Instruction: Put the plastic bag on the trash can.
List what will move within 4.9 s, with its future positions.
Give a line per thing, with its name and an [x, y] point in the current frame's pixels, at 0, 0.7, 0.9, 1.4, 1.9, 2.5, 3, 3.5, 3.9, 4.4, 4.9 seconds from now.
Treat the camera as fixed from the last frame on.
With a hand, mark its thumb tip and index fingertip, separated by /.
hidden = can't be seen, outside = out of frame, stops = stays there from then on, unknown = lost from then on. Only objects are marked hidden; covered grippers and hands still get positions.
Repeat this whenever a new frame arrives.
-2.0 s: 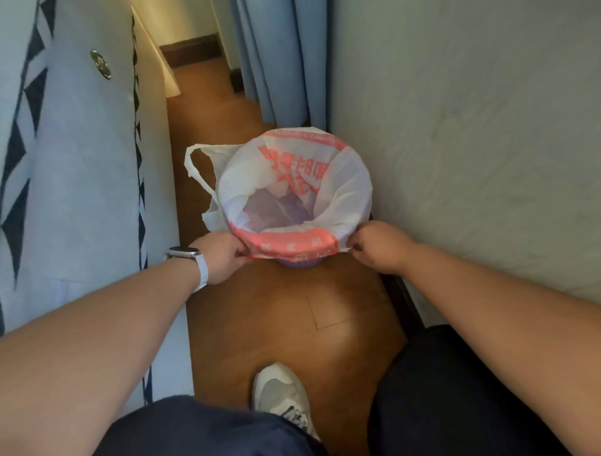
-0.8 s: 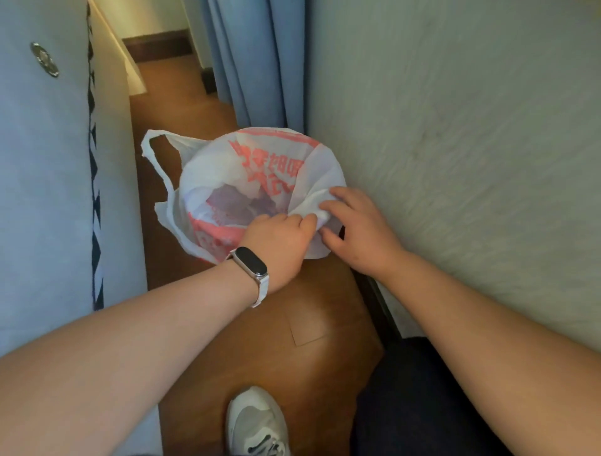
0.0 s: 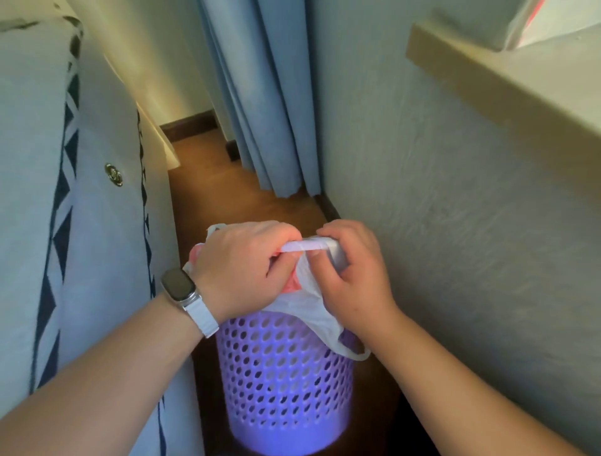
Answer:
white plastic bag with red print: [299, 277] [308, 262] [316, 240] [305, 253] [309, 235] [308, 226] [310, 220] [315, 213] [315, 224] stops
purple perforated trash can: [285, 353] [308, 334] [313, 320] [292, 325] [301, 315] [298, 306] [304, 303] [313, 291] [304, 313] [301, 304] [318, 306]
left hand: [295, 246]/[296, 248] [294, 233]/[287, 241] [320, 246]/[303, 230] [295, 225]/[287, 231] [275, 204]/[271, 216] [302, 223]/[298, 220] [287, 208]/[278, 222] [295, 217]/[287, 200] [308, 223]/[304, 216] [276, 207]/[271, 216] [310, 233]/[308, 223]
right hand: [317, 247]/[316, 237] [333, 232]/[334, 227] [330, 232]/[342, 220] [321, 232]/[324, 221] [352, 214]/[353, 208] [318, 225]/[322, 221] [334, 220]/[338, 206] [345, 212]/[347, 207] [322, 224]/[329, 212] [351, 215]/[352, 206] [331, 227]/[328, 214]

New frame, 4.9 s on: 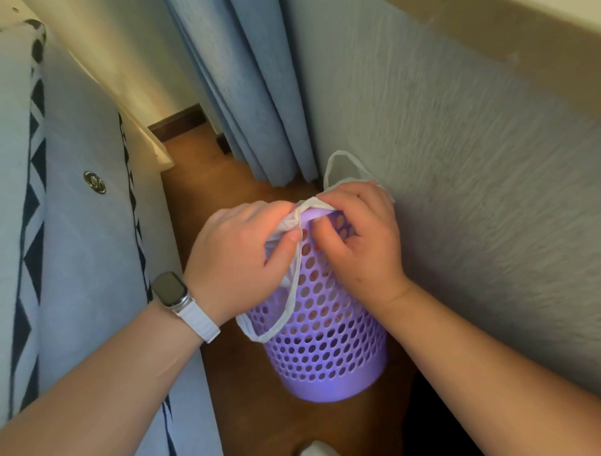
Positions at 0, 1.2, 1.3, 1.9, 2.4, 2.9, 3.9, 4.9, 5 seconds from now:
white plastic bag with red print: [299, 212] [290, 204] [289, 212] [300, 206] [299, 207] [303, 198] [290, 203] [296, 205] [297, 203]
purple perforated trash can: [315, 303] [292, 294] [291, 295] [308, 299] [305, 300] [306, 291] [284, 288] [286, 295] [286, 289]
left hand: [296, 225]/[295, 213] [273, 209]/[271, 210] [273, 214]/[270, 213] [271, 207]/[277, 199] [270, 206]/[277, 198] [252, 198]/[256, 205] [258, 199]/[257, 208] [263, 204]/[262, 214] [257, 202]/[255, 210]
right hand: [321, 215]/[317, 200] [307, 231]/[296, 211] [318, 218]/[314, 197] [341, 194]/[339, 194] [338, 198]/[336, 194] [354, 187]/[350, 179] [322, 202]/[325, 185] [320, 206]/[331, 187] [328, 202]/[336, 182]

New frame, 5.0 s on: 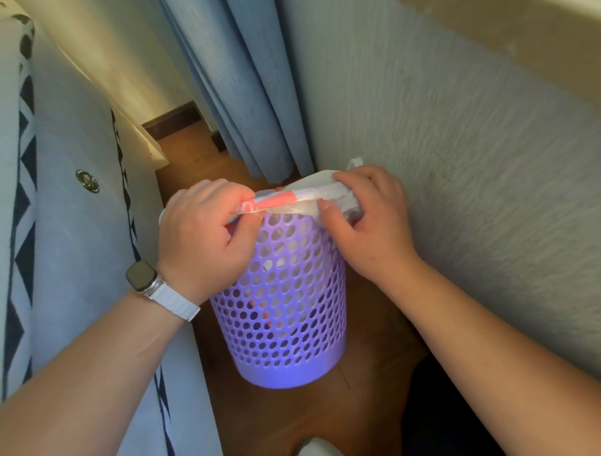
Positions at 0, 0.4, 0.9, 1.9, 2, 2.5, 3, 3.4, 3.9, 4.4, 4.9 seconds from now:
white plastic bag with red print: [293, 199] [302, 198] [302, 203] [289, 201] [288, 199] [300, 198] [290, 197] [293, 201] [290, 205] [292, 206] [288, 219]
purple perforated trash can: [284, 287] [302, 286] [298, 298] [283, 297] [280, 289] [302, 296] [288, 299] [291, 294] [286, 293] [287, 292] [279, 303]
left hand: [253, 198]/[251, 208] [259, 202]/[255, 209] [279, 211]/[276, 213] [256, 195]/[237, 220] [254, 195]/[234, 217] [260, 197]/[244, 216] [292, 206]/[271, 171] [275, 205]/[268, 208] [254, 196]/[250, 204] [283, 211]/[263, 173] [264, 199]/[261, 203]
right hand: [325, 199]/[333, 178] [342, 193]/[354, 178] [304, 210]/[320, 189] [317, 199]/[329, 183] [318, 200]/[330, 180] [337, 192]/[342, 173] [311, 198]/[325, 187] [301, 207]/[314, 185] [311, 201]/[316, 175] [321, 201]/[332, 199] [307, 204]/[311, 191]

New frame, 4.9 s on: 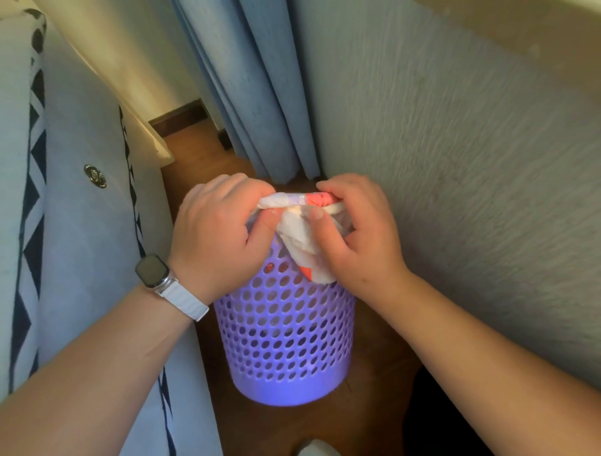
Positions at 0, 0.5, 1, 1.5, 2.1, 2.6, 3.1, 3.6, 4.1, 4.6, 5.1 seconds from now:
white plastic bag with red print: [297, 218] [303, 217] [304, 220] [298, 224] [306, 215] [299, 221] [308, 215] [304, 223] [302, 221] [308, 212] [303, 213]
purple perforated trash can: [285, 303] [302, 299] [301, 298] [299, 299] [310, 292] [295, 296] [321, 292] [308, 306] [304, 297] stops
left hand: [274, 198]/[270, 202] [264, 189]/[259, 199] [303, 214]/[303, 194] [271, 201]/[271, 207] [302, 214]/[294, 183] [270, 200]/[271, 208] [289, 214]/[283, 190] [299, 211]/[297, 202] [291, 213]/[279, 215] [302, 216]/[300, 201] [280, 207]/[279, 210]
right hand: [316, 204]/[319, 191] [340, 195]/[340, 180] [321, 201]/[327, 200] [322, 207]/[326, 185] [325, 202]/[333, 194] [327, 205]/[327, 181] [329, 204]/[335, 194] [311, 219]/[319, 198] [324, 211]/[327, 191] [315, 211]/[324, 205] [322, 207]/[330, 183]

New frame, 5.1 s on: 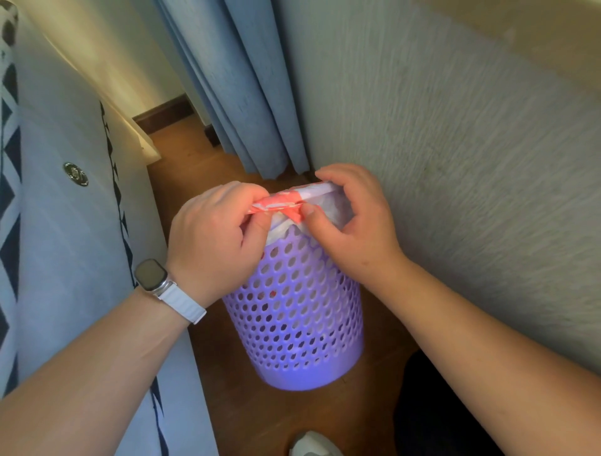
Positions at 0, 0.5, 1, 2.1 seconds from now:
white plastic bag with red print: [289, 207] [292, 198] [283, 199] [258, 215]
purple perforated trash can: [295, 291] [301, 277] [290, 269] [261, 230]
left hand: [266, 200]/[265, 204] [291, 208]/[284, 197] [272, 228]/[269, 226] [258, 280]/[258, 266]
right hand: [309, 200]/[316, 175] [310, 197]/[327, 193] [301, 230]/[295, 211] [281, 269]/[284, 265]

